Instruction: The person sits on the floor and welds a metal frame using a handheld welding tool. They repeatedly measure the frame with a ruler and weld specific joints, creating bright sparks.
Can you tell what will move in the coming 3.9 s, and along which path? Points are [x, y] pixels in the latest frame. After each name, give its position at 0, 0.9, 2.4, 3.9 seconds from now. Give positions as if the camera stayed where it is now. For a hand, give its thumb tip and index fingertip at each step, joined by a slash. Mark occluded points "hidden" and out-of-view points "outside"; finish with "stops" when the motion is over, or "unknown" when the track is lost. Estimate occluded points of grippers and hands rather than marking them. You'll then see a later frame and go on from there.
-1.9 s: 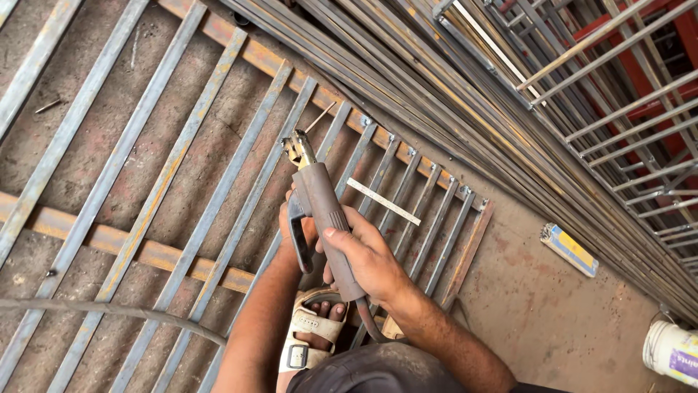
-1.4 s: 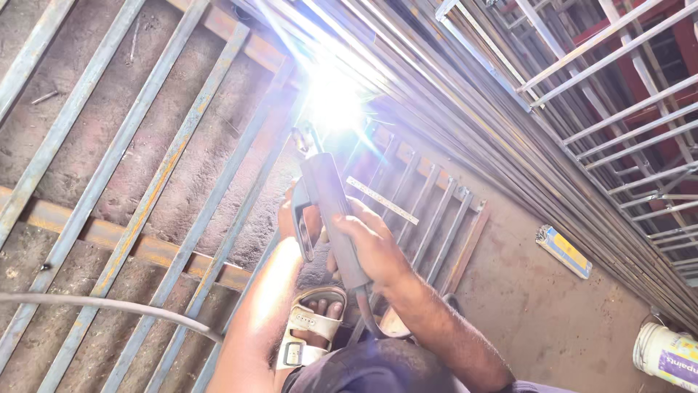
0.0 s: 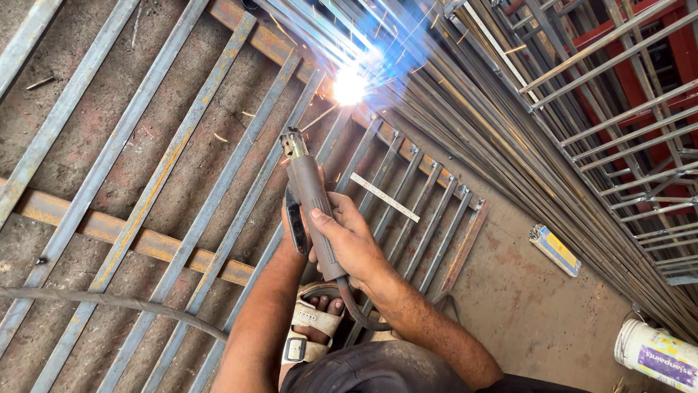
small steel ruler: [385, 198] [385, 198] [385, 198] [338, 130]
left hand: [330, 189]/[317, 175] [326, 190]/[319, 173] [306, 203]/[272, 168] [301, 212]/[252, 164]
right hand: [316, 210]/[317, 199] [325, 202]/[320, 195] [480, 223]/[494, 220] [358, 148]/[359, 146]

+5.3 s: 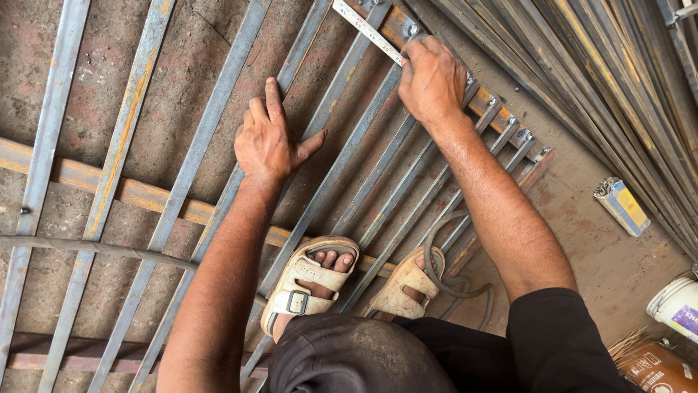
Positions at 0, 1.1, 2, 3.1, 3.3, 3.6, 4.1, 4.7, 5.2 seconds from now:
welding electrode holder: hidden [518, 246] outside [279, 114] [281, 113] [281, 110] [281, 109] [279, 107] [286, 103]
small steel ruler: [371, 34] [387, 83] stops
left hand: [322, 142]/[264, 78] [270, 136]/[217, 76] [309, 118]/[256, 55] [328, 113]/[286, 86] [327, 114]/[286, 86] [330, 115]/[290, 84] [331, 115]/[291, 86] [331, 115]/[292, 73] [321, 110]/[301, 86]
right hand: [407, 63]/[408, 58] [579, 177]/[581, 191] [677, 134]/[649, 113] [313, 168]/[291, 185] [312, 166]/[290, 178] [313, 162]/[291, 170] [313, 160]/[291, 169] [312, 159]/[289, 169] [322, 155]/[294, 163]

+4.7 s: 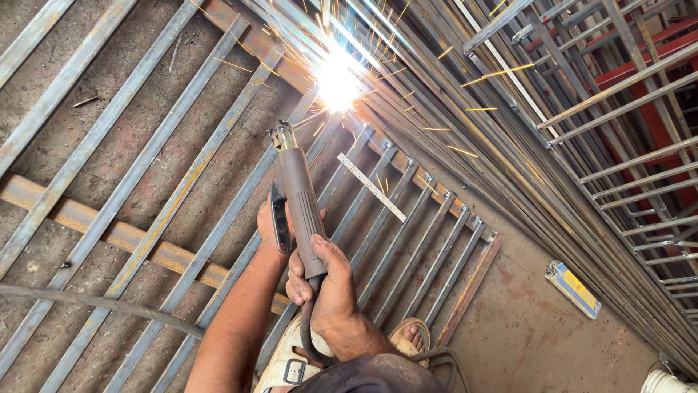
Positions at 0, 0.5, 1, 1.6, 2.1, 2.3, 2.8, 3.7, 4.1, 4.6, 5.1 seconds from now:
welding electrode holder: [299, 202] [304, 200] [334, 202] [544, 340] hidden hidden hidden hidden hidden hidden hidden
small steel ruler: [372, 187] [372, 187] [372, 187] [372, 187] [372, 187] [372, 187] [376, 178] [339, 132] stops
left hand: [325, 215]/[295, 184] [317, 211]/[302, 194] [303, 209]/[289, 174] [290, 203]/[259, 159] [278, 199]/[242, 152] [279, 200]/[242, 153] [282, 208]/[246, 160] [283, 216]/[247, 166] [283, 216]/[257, 165] [284, 214]/[264, 174] [285, 215]/[264, 174]
right hand: [321, 239]/[302, 248] [328, 236]/[305, 244] [360, 239]/[332, 243] [527, 307]/[526, 317] [499, 269]/[513, 275] [436, 209]/[444, 202] [390, 196]/[392, 192] [368, 162]/[370, 160] stops

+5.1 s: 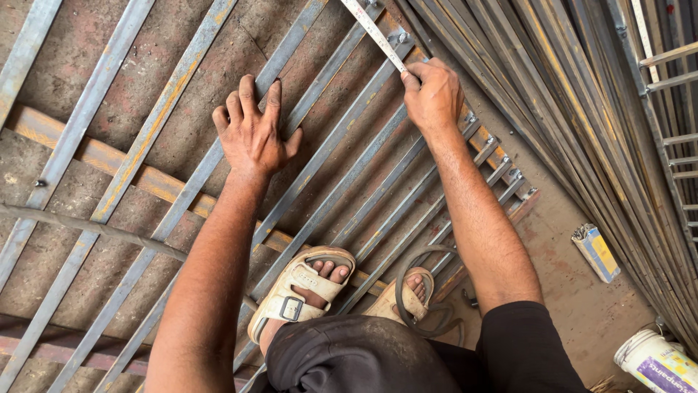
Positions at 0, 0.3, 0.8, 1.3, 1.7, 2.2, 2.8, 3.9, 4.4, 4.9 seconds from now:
welding electrode holder: hidden hidden hidden hidden hidden hidden hidden [479, 306] [461, 294] [630, 216]
small steel ruler: [377, 35] [378, 37] [378, 36] [377, 34] [377, 35] [378, 36] [377, 35] [370, 144] stops
left hand: [297, 136]/[274, 83] [297, 136]/[273, 81] [299, 137]/[273, 82] [298, 136]/[273, 83] [298, 136]/[272, 82] [298, 137]/[272, 82] [297, 137]/[272, 83] [215, 116]/[198, 91] [216, 109]/[199, 86] [279, 125]/[245, 90]
right hand: [405, 73]/[407, 71] [406, 72]/[408, 71] [407, 73]/[410, 72] [407, 73]/[409, 70] [407, 72]/[409, 71] [407, 73]/[409, 71] [406, 72]/[408, 71] [507, 281]/[508, 309] [485, 275]/[458, 275] [641, 207]/[614, 198]

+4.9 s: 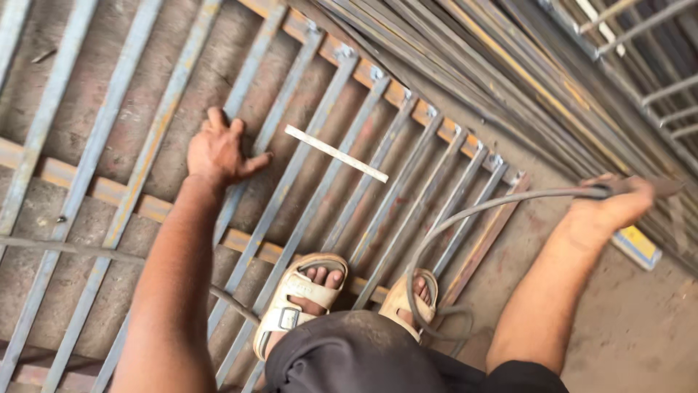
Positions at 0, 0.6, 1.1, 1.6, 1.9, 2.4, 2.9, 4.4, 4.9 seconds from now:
welding electrode holder: [638, 189] [230, 140] [200, 104] [215, 111] [214, 113] [213, 124] [213, 125] [227, 110] [453, 18]
left hand: [269, 158]/[236, 134] [266, 131]/[253, 126] [241, 115]/[261, 117] [231, 120]/[250, 115] [228, 108]/[249, 105] [231, 115]/[256, 110] [226, 115]/[255, 111] [276, 134]/[264, 139] [288, 156]/[265, 131]
right hand: [646, 177]/[617, 174] [244, 169]/[235, 146] [204, 132]/[199, 130] [216, 134]/[213, 133] [212, 134]/[211, 129] [218, 137]/[215, 136] [221, 136]/[215, 135] [249, 125]/[230, 125] [446, 74]/[463, 47]

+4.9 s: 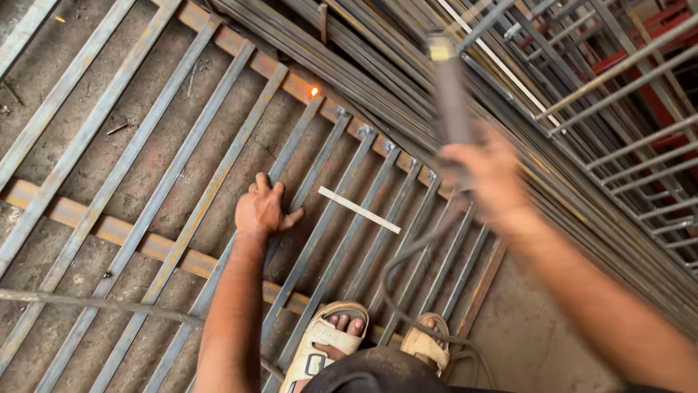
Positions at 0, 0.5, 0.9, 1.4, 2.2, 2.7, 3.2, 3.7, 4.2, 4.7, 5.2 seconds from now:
welding electrode holder: [452, 115] outside [603, 198] [460, 123] [579, 136] [439, 130] [507, 292] [505, 315] [504, 333] [501, 319] [501, 319]
small steel ruler: [360, 210] [360, 210] [360, 210] [360, 210] [360, 210] [360, 210] [360, 210] [360, 210] [360, 210] [354, 214] [349, 179]
left hand: [301, 216]/[279, 194] [277, 208]/[254, 185] [267, 207]/[241, 180] [68, 298]/[13, 295] [232, 207]/[223, 162] [236, 218]/[231, 186] [212, 209]/[200, 187] [181, 201]/[160, 182] [56, 188]/[21, 129] [159, 184]/[160, 138] [225, 204]/[201, 155]
right hand: [451, 153]/[458, 133] [664, 316]/outside [583, 228]/[611, 208] [451, 145]/[465, 118] [536, 185]/[571, 159] [453, 188]/[480, 152] [488, 324]/[514, 312] outside [490, 323]/[507, 340] [361, 248]/[371, 229] [381, 207]/[385, 204]

